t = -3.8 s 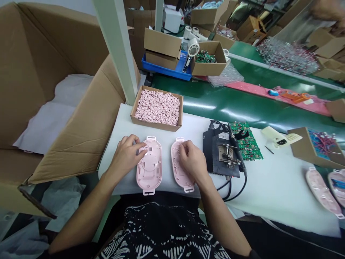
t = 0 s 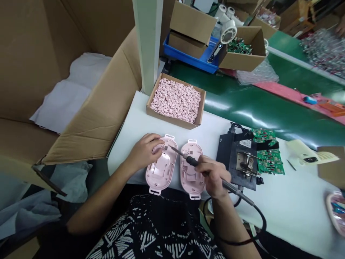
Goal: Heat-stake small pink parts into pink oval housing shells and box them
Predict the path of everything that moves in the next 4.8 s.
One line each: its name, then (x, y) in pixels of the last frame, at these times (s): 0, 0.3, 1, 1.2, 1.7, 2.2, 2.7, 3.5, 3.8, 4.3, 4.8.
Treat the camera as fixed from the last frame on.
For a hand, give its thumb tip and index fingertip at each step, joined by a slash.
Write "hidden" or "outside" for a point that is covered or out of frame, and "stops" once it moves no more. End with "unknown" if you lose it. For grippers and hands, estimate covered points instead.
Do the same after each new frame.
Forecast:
black soldering iron: (208, 172) (203, 171) (198, 171) (197, 171) (197, 171) (197, 171) (197, 172) (207, 173) (233, 175) (230, 177) (227, 176)
left hand: (159, 147)/(165, 143) (160, 149)/(164, 146) (161, 150)/(164, 148) (161, 150)/(164, 148) (161, 150)/(164, 148) (161, 150)/(164, 148) (160, 150)/(164, 148) (160, 150)/(164, 149) (176, 154)/(179, 147) (189, 150)/(185, 153) (189, 151)/(184, 153)
right hand: (211, 174)/(198, 165) (191, 165)/(187, 160) (185, 162)/(186, 167) (185, 162)/(185, 168) (184, 162)/(185, 166) (185, 161)/(185, 166) (185, 161)/(185, 166) (197, 160)/(196, 164) (222, 165)/(225, 170) (216, 165)/(217, 169) (215, 164)/(216, 169)

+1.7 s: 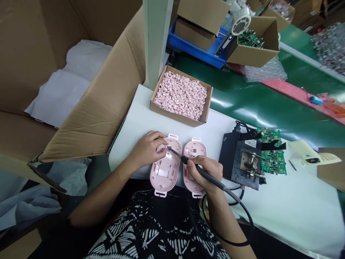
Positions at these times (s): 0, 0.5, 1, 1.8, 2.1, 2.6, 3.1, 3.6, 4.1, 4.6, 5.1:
black soldering iron: (202, 170) (202, 171) (202, 172) (212, 172) (238, 175) (235, 177) (233, 175) stops
left hand: (164, 147)/(167, 145) (164, 147)/(167, 146) (163, 147)/(167, 146) (163, 147)/(167, 146) (180, 152)/(184, 145) (193, 148)/(188, 151) stops
right hand: (189, 160)/(190, 165) (190, 160)/(190, 165) (191, 160)/(190, 165) (203, 159)/(202, 164) (228, 164)/(230, 169) (222, 164)/(222, 169) stops

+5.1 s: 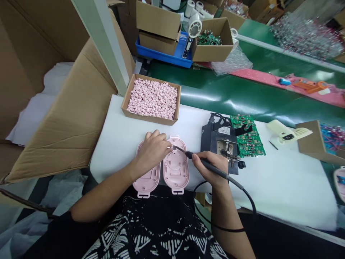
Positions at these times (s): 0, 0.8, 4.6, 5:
black soldering iron: (208, 165) (239, 149) (241, 152) (241, 152)
pink oval housing shell: hidden hidden (94, 171) (147, 166)
pink oval housing shell: hidden hidden (143, 200) (185, 156)
left hand: (172, 149)/(168, 150) (144, 199)/(153, 175) (82, 225)/(87, 212) (130, 154)/(137, 153)
right hand: (193, 156)/(195, 160) (253, 153)/(239, 141) (168, 165)/(147, 138) (189, 169)/(185, 162)

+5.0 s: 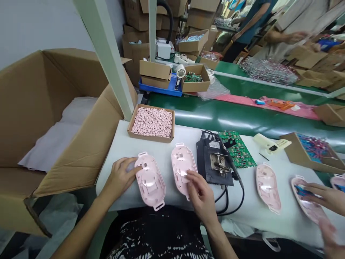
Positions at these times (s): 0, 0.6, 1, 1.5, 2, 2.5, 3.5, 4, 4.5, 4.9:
pink oval housing shell: (150, 181) (146, 177) (146, 177) (146, 177) (146, 177) (147, 178) (144, 177) stops
left hand: (135, 170)/(141, 168) (146, 137)/(149, 138) (157, 129)/(152, 128) (153, 128)/(150, 128) (138, 155)/(140, 157) (141, 162)/(142, 166) (145, 160)/(145, 155) (144, 163)/(148, 155) stops
right hand: (188, 182)/(185, 175) (173, 144)/(171, 143) (155, 130)/(156, 128) (161, 121)/(156, 122) (178, 154)/(174, 155) (178, 156)/(177, 160) (181, 153)/(181, 152) (180, 159)/(181, 147) stops

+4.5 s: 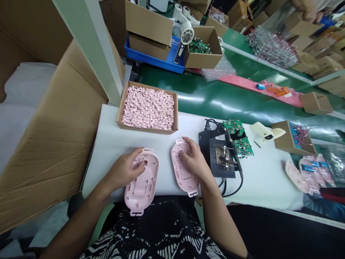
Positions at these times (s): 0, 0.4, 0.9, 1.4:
right hand: (182, 153)/(183, 139) (182, 152)/(182, 140) (183, 153)/(186, 139) (236, 156)/(244, 145)

